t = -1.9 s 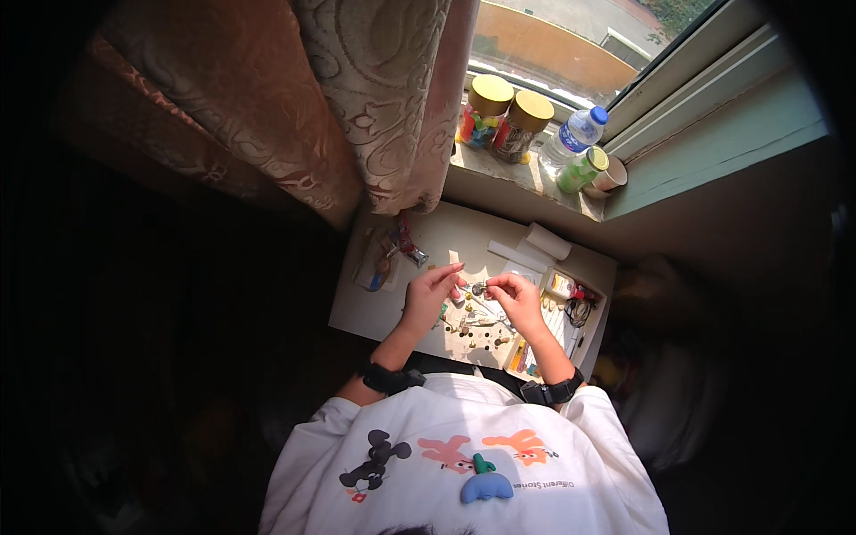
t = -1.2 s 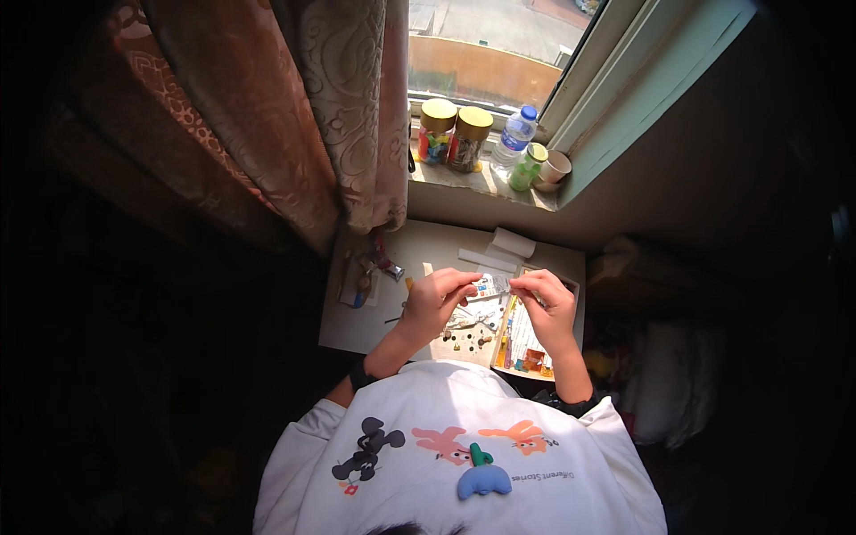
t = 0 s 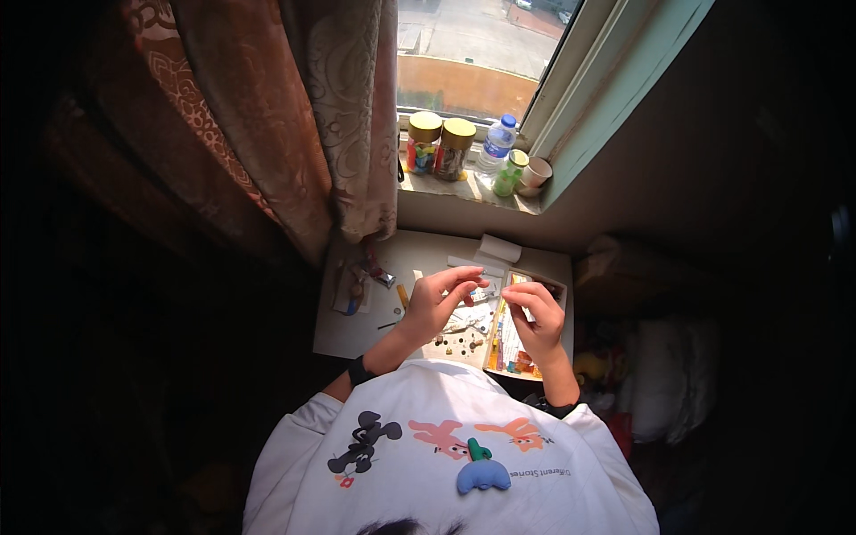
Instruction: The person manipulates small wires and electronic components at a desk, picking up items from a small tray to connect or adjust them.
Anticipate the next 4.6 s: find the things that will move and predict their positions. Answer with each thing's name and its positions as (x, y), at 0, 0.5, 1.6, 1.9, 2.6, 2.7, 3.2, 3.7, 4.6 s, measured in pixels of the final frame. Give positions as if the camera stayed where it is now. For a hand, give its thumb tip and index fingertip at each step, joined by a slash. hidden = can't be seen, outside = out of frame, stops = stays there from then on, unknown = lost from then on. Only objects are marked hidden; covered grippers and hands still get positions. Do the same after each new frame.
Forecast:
thin wire strand: (502, 293) (496, 292) (486, 301) stops
small bead-like component: (481, 274) (479, 276) (478, 284) (483, 287) (491, 295) stops
left hand: (472, 286)/(480, 271) (470, 291)/(477, 276) (467, 300)/(476, 283) (472, 304)/(479, 285) (482, 313)/(489, 293) (484, 313)/(490, 293) (482, 307)/(490, 295) stops
right hand: (511, 301)/(508, 294) (505, 298)/(504, 291) (494, 307)/(496, 301) (492, 310)/(495, 302) (494, 311)/(496, 305) (495, 311)/(497, 305) (491, 313)/(492, 308) (493, 313)/(494, 307) (490, 313)/(494, 297)

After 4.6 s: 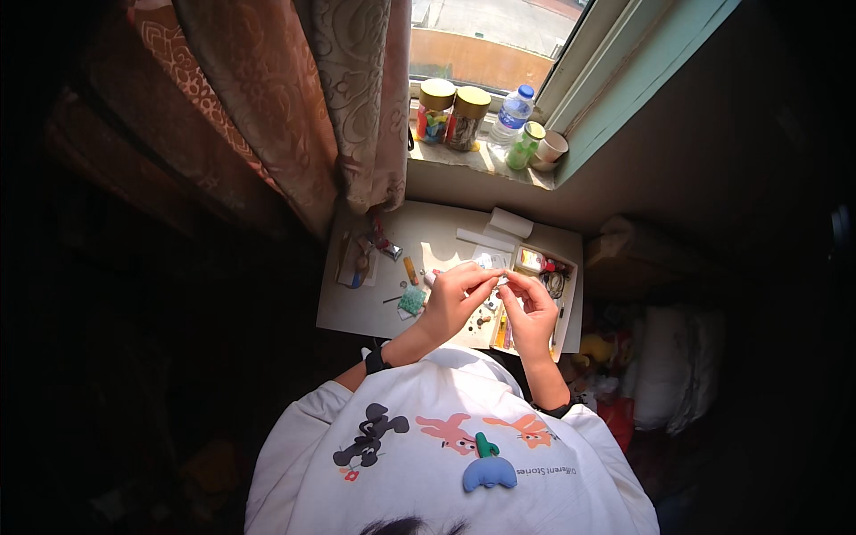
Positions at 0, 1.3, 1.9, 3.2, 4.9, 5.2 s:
thin wire strand: (503, 276) (516, 292) (513, 299) (551, 340) (517, 277) (517, 282)
small bead-like component: (502, 274) (506, 295) (508, 300) hidden hidden hidden
small bead-like component: hidden hidden hidden (444, 316) (516, 272) (517, 277)
left hand: (491, 285)/(500, 271) (496, 298)/(499, 292) (504, 307)/(506, 296) (442, 315)/(439, 307) (511, 274)/(512, 267) (513, 281)/(514, 272)
right hand: (502, 291)/(507, 273) (525, 293)/(528, 281) (519, 300)/(522, 289) (553, 344)/(554, 335) (524, 285)/(522, 278) (526, 286)/(521, 280)

